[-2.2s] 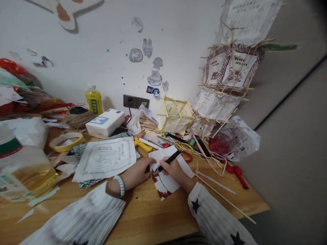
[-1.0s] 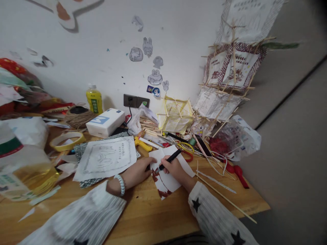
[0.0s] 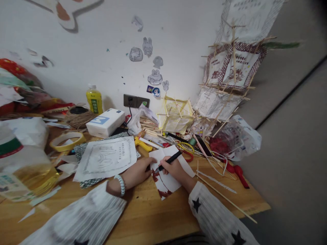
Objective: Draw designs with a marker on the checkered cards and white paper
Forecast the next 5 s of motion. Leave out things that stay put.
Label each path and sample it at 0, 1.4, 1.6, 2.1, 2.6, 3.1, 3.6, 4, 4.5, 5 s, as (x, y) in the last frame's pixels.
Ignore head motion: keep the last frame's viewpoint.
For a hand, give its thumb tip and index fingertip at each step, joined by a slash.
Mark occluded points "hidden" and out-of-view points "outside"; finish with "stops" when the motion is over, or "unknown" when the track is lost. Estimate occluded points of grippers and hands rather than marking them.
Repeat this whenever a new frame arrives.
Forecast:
black marker: (170, 160) (170, 160) (171, 159) (189, 150) (184, 156) (179, 156) (173, 166) (164, 168) (162, 167) (160, 167)
white paper with red leaf design: (169, 174) (169, 174) (169, 174) (169, 174) (163, 161) (170, 157) stops
black marker cap: (148, 168) (148, 168) (148, 168) (141, 157) (169, 184) (163, 178) (162, 176) (156, 174) (153, 172) (151, 169)
black marker cap: (178, 154) (178, 153) (178, 153) (201, 152) (187, 153) (186, 146) (183, 155) (173, 162) stops
left hand: (150, 171)/(156, 163) (151, 171)/(156, 163) (150, 171)/(157, 163) (146, 156)/(148, 147) (174, 187)/(175, 176) (175, 178)/(170, 182) (172, 173)/(171, 176) (169, 171)/(167, 171) (165, 169)/(162, 175) (160, 169)/(158, 169)
right hand: (160, 161)/(160, 167) (161, 161)/(161, 166) (161, 162)/(161, 166) (188, 143)/(180, 146) (186, 145)/(181, 154) (170, 157)/(171, 165) (174, 153)/(169, 154) (172, 154)/(170, 161) (169, 155)/(169, 164) (163, 165)/(163, 166)

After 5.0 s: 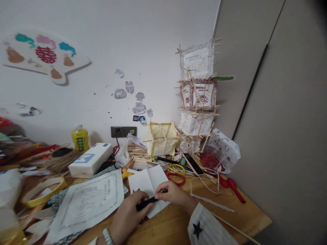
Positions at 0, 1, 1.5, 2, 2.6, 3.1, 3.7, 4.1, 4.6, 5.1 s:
black marker: (151, 200) (149, 198) (151, 179) (151, 183) (156, 186) (161, 194) (173, 173) (171, 176) (161, 192) (160, 198)
white paper with red leaf design: (149, 187) (149, 187) (149, 187) (149, 187) (149, 187) (149, 187) (149, 187) (155, 196) (156, 196) (158, 195)
black marker cap: (141, 206) (138, 202) (154, 165) (154, 169) (162, 175) (170, 183) (185, 175) (180, 170) (170, 181) (169, 188)
black marker cap: (161, 192) (161, 193) (155, 197) (147, 203) (148, 203) (149, 204) hidden hidden hidden hidden
left hand: (151, 203)/(150, 203) (149, 196)/(144, 188) (157, 193)/(158, 199) (152, 190)/(152, 199) (154, 195)/(152, 203) (160, 203)/(163, 204) (161, 222)/(160, 225) (142, 196)/(141, 204) (142, 199)/(140, 204) (143, 208)/(141, 209)
right hand: (154, 198)/(155, 198) (154, 197)/(155, 197) (152, 188)/(149, 189) (150, 190)/(147, 190) (152, 193)/(150, 193) (155, 191)/(157, 195) (172, 169)/(167, 169) (167, 176)/(164, 178) (153, 193)/(154, 199) (150, 203)/(153, 205)

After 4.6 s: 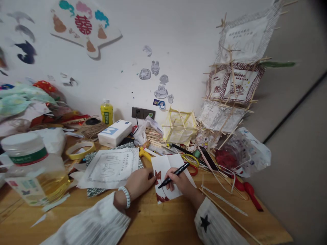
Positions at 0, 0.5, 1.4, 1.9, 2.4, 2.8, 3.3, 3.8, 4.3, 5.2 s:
black marker: (174, 175) (172, 180) (174, 182) (175, 183) (173, 183) (175, 182) (176, 180) (174, 183) (176, 182) (177, 180)
black marker cap: (184, 167) (182, 173) (183, 175) (183, 175) (183, 178) (185, 175) (186, 174) (184, 178) (185, 177) (187, 174)
left hand: (155, 177)/(153, 180) (155, 184)/(153, 184) stops
right hand: (166, 174)/(166, 179) (162, 182)/(165, 184) (165, 188)/(165, 190) (165, 187)/(167, 189) (165, 188)/(164, 190) (165, 184)/(165, 185) (163, 183)/(165, 184) (163, 186)/(164, 188) (164, 186)/(165, 188) (166, 185)/(167, 187)

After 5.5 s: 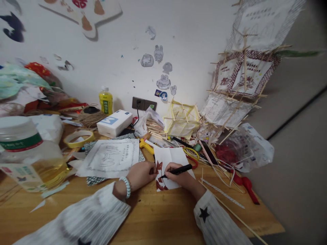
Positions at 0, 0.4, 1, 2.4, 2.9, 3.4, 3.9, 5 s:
black marker cap: (186, 167) (185, 166) (185, 167) (184, 167) (187, 170) (179, 163) stops
right hand: (166, 174)/(166, 175) (166, 173)/(167, 175) (163, 174)/(164, 177) (162, 178)/(162, 181) (162, 176)/(161, 176) (159, 175)/(159, 175) (159, 175)/(159, 176) (159, 176)/(160, 178)

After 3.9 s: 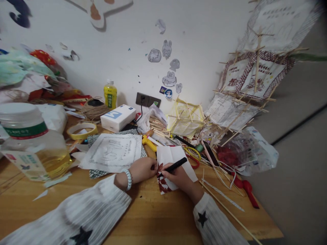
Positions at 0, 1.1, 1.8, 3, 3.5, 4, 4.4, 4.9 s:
black marker: (173, 167) (174, 167) (174, 168) (174, 168) (174, 168) (174, 168) (176, 167) (174, 175)
right hand: (161, 173)/(161, 174) (162, 173)/(161, 176) (161, 175)/(162, 178) (161, 173)/(162, 176) (162, 174)/(162, 176) (161, 174)/(162, 175) (164, 173)/(164, 174) (161, 181)/(161, 183)

